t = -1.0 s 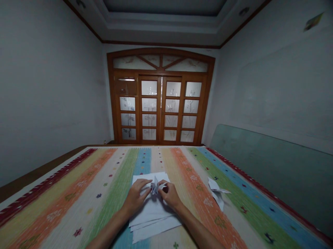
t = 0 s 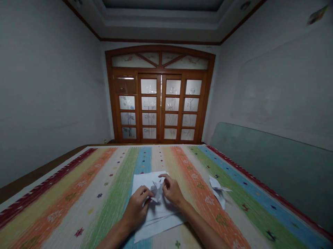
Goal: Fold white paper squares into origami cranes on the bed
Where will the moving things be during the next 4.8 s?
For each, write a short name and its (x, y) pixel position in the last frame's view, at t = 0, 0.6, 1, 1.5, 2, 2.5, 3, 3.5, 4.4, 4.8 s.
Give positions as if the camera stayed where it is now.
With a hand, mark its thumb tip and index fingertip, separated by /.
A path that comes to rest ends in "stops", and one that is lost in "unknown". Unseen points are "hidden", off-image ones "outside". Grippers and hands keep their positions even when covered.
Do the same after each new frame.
white origami paper: (157, 190) (158, 192) (159, 198) (160, 197) (162, 197) (160, 198) (160, 203) (160, 204) stops
left hand: (148, 199)/(154, 200) (152, 202)/(157, 202) (157, 201)/(159, 204) (157, 201)/(153, 188) (160, 201)/(159, 203) (157, 196)/(156, 190) (166, 203)/(163, 197) (164, 202)/(163, 198) (161, 200)/(155, 197) (163, 204)/(158, 194)
right hand: (162, 187)/(158, 178) (165, 205)/(160, 201) (163, 203)/(159, 199) (161, 204)/(162, 203) (166, 202)/(165, 208) (162, 199)/(164, 207) (163, 200)/(159, 199) (163, 202)/(161, 192) (163, 203)/(161, 204) (164, 199)/(165, 190)

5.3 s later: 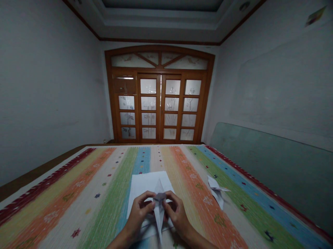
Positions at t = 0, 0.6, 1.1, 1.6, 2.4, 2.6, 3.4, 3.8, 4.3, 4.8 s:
white origami paper: (159, 205) (161, 207) (161, 207) (162, 205) (159, 205) (158, 204) (158, 201) (156, 198) (154, 196) (153, 196)
left hand: (158, 202)/(157, 200) (160, 201)/(158, 197) (157, 199)/(153, 192) (156, 201)/(156, 211) (156, 202)/(151, 193) (154, 199)/(150, 194) (157, 201)/(154, 196) (155, 204)/(155, 198) (155, 202)/(154, 196) (154, 198)/(153, 194)
right hand: (161, 202)/(160, 202) (163, 203)/(158, 197) (165, 202)/(164, 187) (163, 203)/(164, 189) (162, 202)/(164, 190) (161, 203)/(163, 191) (156, 211)/(162, 186) (158, 213)/(160, 189) (155, 212)/(159, 204) (157, 210)/(159, 202)

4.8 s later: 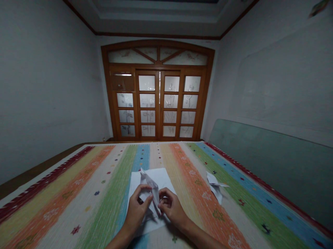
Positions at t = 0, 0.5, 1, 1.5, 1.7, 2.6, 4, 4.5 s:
white origami paper: (152, 192) (155, 197) (156, 196) (157, 201) (157, 199) (156, 196) (158, 203) (159, 212)
left hand: (153, 195)/(152, 191) (156, 196)/(148, 181) (156, 201)/(157, 201) (155, 198)/(155, 192) (156, 198)/(154, 185) (151, 196)/(154, 196) (151, 202)/(151, 194) (149, 207)/(153, 210)
right hand: (156, 206)/(159, 198) (160, 195)/(161, 189) (161, 197)/(160, 186) (160, 197)/(159, 194) (160, 199)/(163, 184) (166, 197)/(160, 195) (162, 194)/(162, 191) (163, 200)/(161, 198)

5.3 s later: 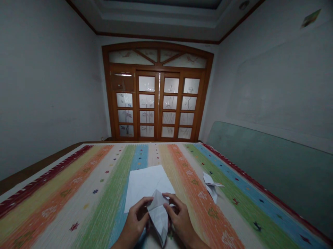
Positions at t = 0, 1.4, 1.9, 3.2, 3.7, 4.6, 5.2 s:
white origami paper: (158, 212) (152, 210) (156, 213) (160, 211) (157, 206) (155, 202) (156, 206)
left hand: (155, 212)/(155, 202) (150, 212)/(153, 199) (153, 211)/(155, 201) (155, 216)/(155, 199) (150, 206)/(146, 190) (151, 209)/(153, 207) (150, 208)/(151, 212)
right hand: (163, 203)/(161, 196) (153, 224)/(153, 200) (162, 211)/(158, 197) (167, 202)/(159, 200) (163, 211)/(157, 194) (154, 228)/(157, 190) (165, 200)/(165, 189)

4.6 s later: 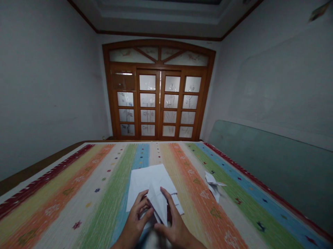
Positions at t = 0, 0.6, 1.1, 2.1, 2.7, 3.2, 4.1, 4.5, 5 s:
white origami paper: (158, 201) (158, 206) (158, 204) (156, 204) (154, 203) (154, 208) (155, 201) (155, 202) (155, 193)
left hand: (154, 209)/(156, 207) (152, 207)/(153, 211) (146, 202)/(141, 209) (141, 193)/(137, 196) (137, 192)/(137, 196) (142, 204)/(142, 196) (139, 192)/(139, 190) (140, 195)/(141, 196) (140, 191)/(138, 187)
right hand: (157, 228)/(159, 189) (167, 200)/(167, 188) (170, 195)/(167, 198) (170, 193)/(169, 189) (170, 194)/(168, 194) (167, 205)/(165, 193) (174, 191)/(171, 190) (176, 192)/(169, 194) (174, 193)/(169, 183)

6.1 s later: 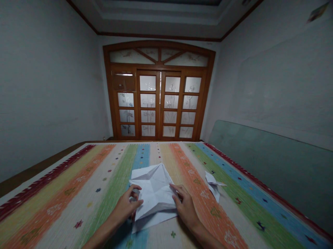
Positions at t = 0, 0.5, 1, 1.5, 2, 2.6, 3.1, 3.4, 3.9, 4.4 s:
white origami paper: (153, 191) (155, 188) (153, 183) stops
left hand: (141, 201)/(140, 191) (139, 198)/(142, 188) (137, 197)/(139, 181) (132, 200)/(139, 183) (132, 202)/(143, 191) (145, 206)/(152, 192) (162, 191)/(164, 180) (159, 187)/(159, 176) (154, 182)/(151, 172) (152, 183)/(150, 172)
right hand: (173, 195)/(168, 186) (174, 192)/(170, 185) (173, 193)/(168, 184) (172, 198)/(166, 197) (171, 200)/(165, 199) (171, 203)/(163, 199) (170, 203)/(162, 199) (169, 202)/(163, 199) (169, 203)/(163, 198) (165, 205)/(159, 196)

